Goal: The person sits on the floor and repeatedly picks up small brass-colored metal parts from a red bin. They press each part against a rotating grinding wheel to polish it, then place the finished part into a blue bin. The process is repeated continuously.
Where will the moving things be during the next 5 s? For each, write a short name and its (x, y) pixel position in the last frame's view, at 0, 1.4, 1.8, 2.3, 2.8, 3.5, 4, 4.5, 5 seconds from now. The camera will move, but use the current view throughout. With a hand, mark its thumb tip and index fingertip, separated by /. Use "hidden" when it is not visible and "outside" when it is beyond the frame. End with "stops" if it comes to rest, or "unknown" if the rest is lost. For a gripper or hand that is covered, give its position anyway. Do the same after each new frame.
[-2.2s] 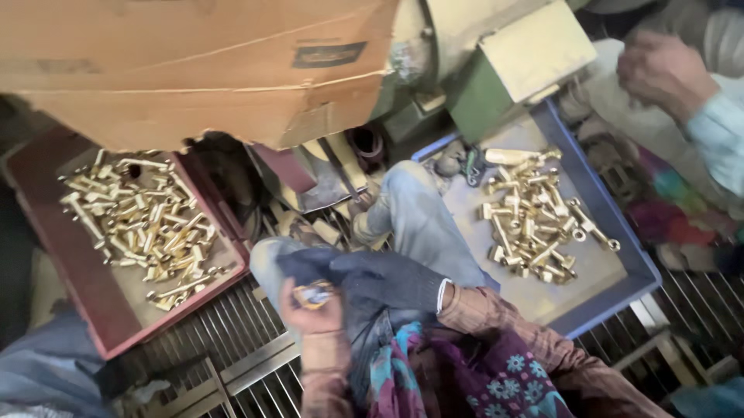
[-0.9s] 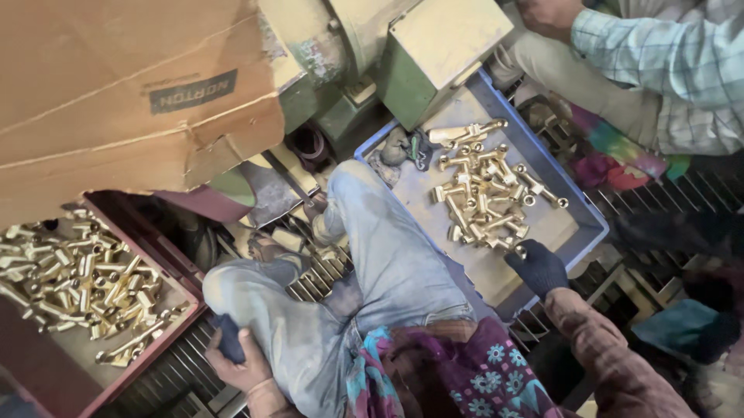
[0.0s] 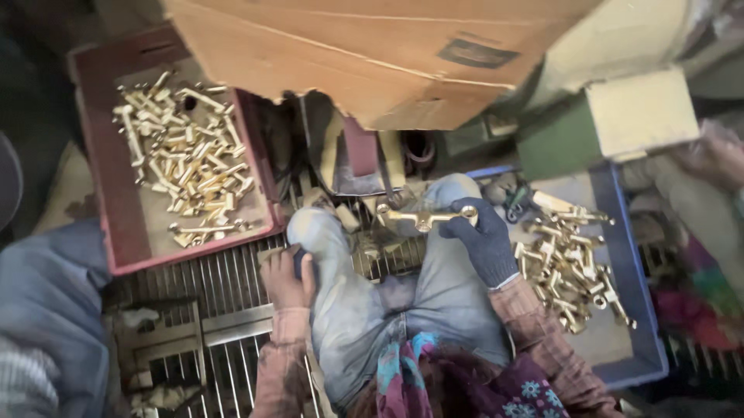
brass T-shaped pipe fitting: (424, 218) (386, 198) (384, 187) (382, 189) (379, 186) (381, 182) (390, 197) (381, 183) (384, 186)
folded dark blue cloth pad: (299, 260) (339, 219) (342, 213) (346, 213) (348, 214) (355, 212) (344, 218) (349, 211) (354, 212)
left hand: (308, 256)/(297, 246) (327, 192)/(341, 192) (328, 185)/(340, 192) (329, 185)/(339, 191) (327, 186)/(338, 190) (336, 185)/(352, 192) (331, 196)/(338, 200) (330, 182)/(338, 186) (337, 183)/(356, 192)
right hand: (454, 220)/(456, 210) (414, 197)/(413, 181) (408, 184)/(410, 166) (403, 181)/(407, 167) (397, 177)/(398, 180) (398, 172)/(399, 183) (414, 195)/(416, 176) (399, 177)/(401, 171) (396, 169)/(402, 182)

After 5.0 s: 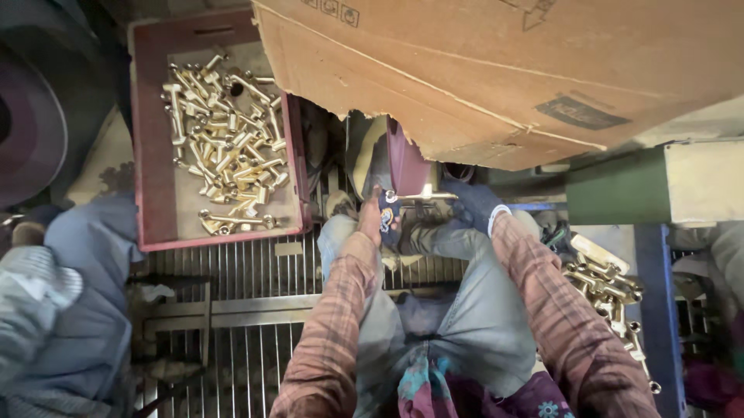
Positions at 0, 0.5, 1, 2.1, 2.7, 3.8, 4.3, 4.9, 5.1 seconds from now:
brass T-shaped pipe fitting: (427, 195) (407, 225) (392, 201) (386, 199) (387, 190) (393, 205) (385, 192) (402, 215) (424, 216)
folded dark blue cloth pad: (388, 215) (349, 230) (338, 209) (342, 210) (346, 211) (336, 211) (345, 210) (353, 241) (361, 234)
left hand: (377, 183)/(394, 196) (356, 212)/(357, 205) (344, 183)/(348, 185) (339, 180)/(350, 188) (344, 180)/(349, 186) (345, 194)/(348, 192) (344, 179)/(347, 183) (357, 209)/(366, 208) (352, 206)/(358, 209)
right hand: (444, 181)/(447, 196) (451, 224)/(446, 200) (431, 202)/(434, 182) (427, 195)/(425, 188) (434, 181)/(424, 189) (440, 208)/(432, 188) (430, 185)/(420, 191) (431, 218)/(436, 201) (460, 216)/(458, 211)

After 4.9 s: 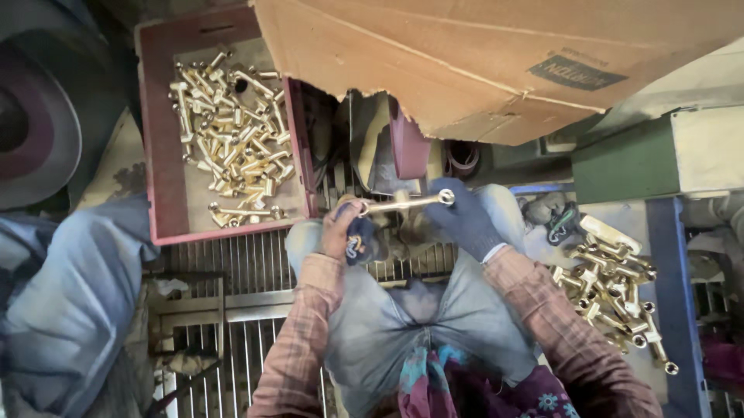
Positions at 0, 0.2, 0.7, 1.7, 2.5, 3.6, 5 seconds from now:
brass T-shaped pipe fitting: (402, 203) (425, 203) (427, 181) (420, 182) (430, 188) (420, 185) (380, 190)
folded dark blue cloth pad: (356, 232) (363, 225) (385, 204) (391, 206) (384, 210) (383, 203) (343, 210)
left hand: (357, 200)/(367, 198) (353, 197)/(359, 199) (370, 170)/(381, 178) (374, 174)/(385, 179) (367, 180)/(378, 187) (374, 175)/(390, 187) (329, 172)/(342, 182)
right hand: (431, 204)/(436, 186) (461, 201)/(459, 196) (455, 182)/(458, 164) (445, 166)/(448, 181) (459, 192)/(464, 169) (441, 172)/(440, 185) (420, 190)/(415, 178)

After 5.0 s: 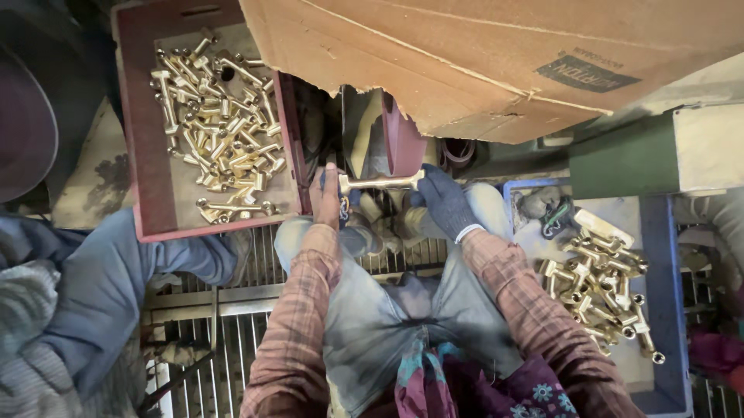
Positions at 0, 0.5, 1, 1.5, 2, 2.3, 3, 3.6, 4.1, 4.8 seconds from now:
brass T-shaped pipe fitting: (381, 182) (383, 181) (381, 177) (391, 195) (385, 178) (380, 177) (430, 251) (432, 237) (428, 178) (408, 176)
folded dark blue cloth pad: (344, 203) (343, 202) (340, 195) (336, 208) (341, 195) (343, 201) (337, 254) (356, 223) (382, 201) (383, 201)
left hand: (330, 165)/(342, 176) (336, 172)/(340, 175) (337, 169)/(344, 180) (342, 193)/(347, 190) (343, 167)/(350, 166) (341, 166)/(352, 164) (358, 257)/(339, 236) (358, 211)/(357, 204) (372, 167)/(381, 173) (364, 167)/(368, 169)
right hand: (421, 183)/(416, 171) (424, 171)/(415, 175) (424, 168)/(415, 176) (438, 199)/(432, 179) (427, 176)/(418, 169) (421, 167)/(415, 175) (424, 247)/(410, 242) (450, 259)/(452, 238) (453, 183)/(458, 163) (432, 165)/(435, 168)

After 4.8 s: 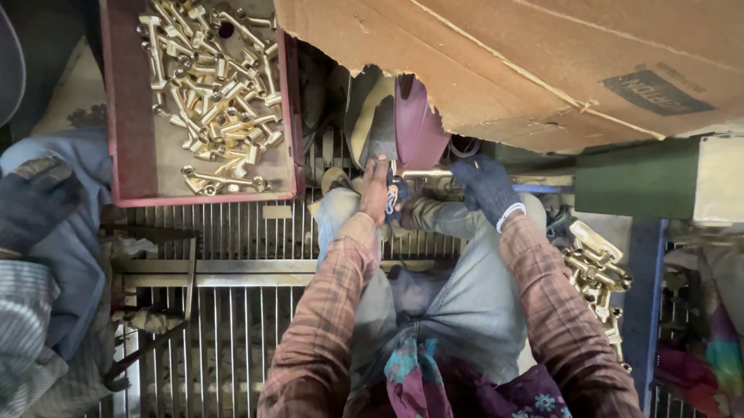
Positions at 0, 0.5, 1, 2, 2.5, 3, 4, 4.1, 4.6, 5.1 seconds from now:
brass T-shaped pipe fitting: (428, 173) (445, 175) (447, 178) (442, 206) (416, 179) (408, 177) (408, 171) (407, 177) (448, 206) (445, 182)
folded dark blue cloth pad: (395, 195) (404, 200) (398, 193) (380, 220) (356, 183) (356, 189) (356, 187) (356, 192) (376, 214) (399, 196)
left hand: (381, 156)/(384, 157) (392, 160)/(403, 166) (388, 153)/(394, 161) (388, 202)/(386, 194) (372, 168)/(362, 162) (362, 156)/(359, 165) (367, 159)/(371, 157) (369, 159)/(373, 162) (364, 181)/(372, 182) (384, 154)/(385, 158)
right hand: (457, 167)/(459, 170) (471, 171)/(478, 186) (472, 182)/(483, 165) (497, 206)/(479, 194) (464, 185)/(455, 169) (455, 175)/(443, 177) (456, 172)/(447, 172) (453, 168)/(445, 177) (482, 200)/(480, 197) (477, 183)/(480, 168)

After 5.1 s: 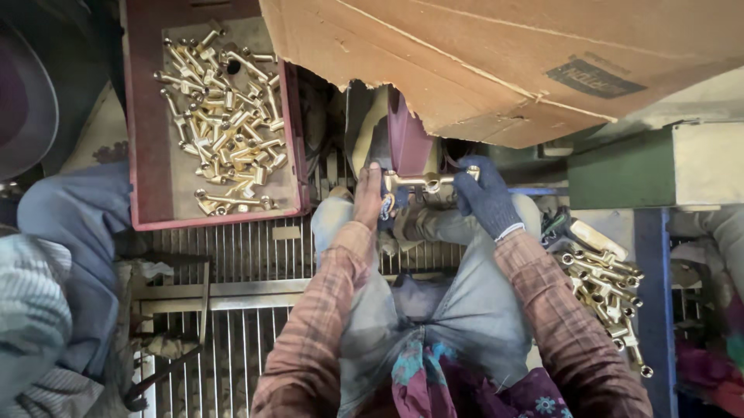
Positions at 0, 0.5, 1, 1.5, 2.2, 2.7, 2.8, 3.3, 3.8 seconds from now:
brass T-shaped pipe fitting: (431, 181) (431, 177) (430, 177) (433, 182) (428, 174) (425, 204) (414, 203) (388, 182) (388, 176)
folded dark blue cloth pad: (389, 199) (394, 201) (395, 203) (384, 198) (390, 197) (367, 216) (359, 211) (340, 195) (351, 196)
left hand: (372, 160)/(374, 164) (379, 164)/(389, 169) (379, 167)/(398, 180) (370, 167)/(378, 173) (376, 166)/(390, 177) (379, 206)/(372, 192) (370, 201)/(363, 188) (336, 160)/(344, 169) (339, 156)/(350, 167)
right hand: (459, 179)/(462, 165) (457, 166)/(455, 170) (454, 176)/(446, 176) (461, 184)/(468, 165) (448, 165)/(448, 178) (471, 204)/(457, 191) (460, 207)/(452, 183) (432, 186)/(428, 167) (432, 174)/(422, 176)

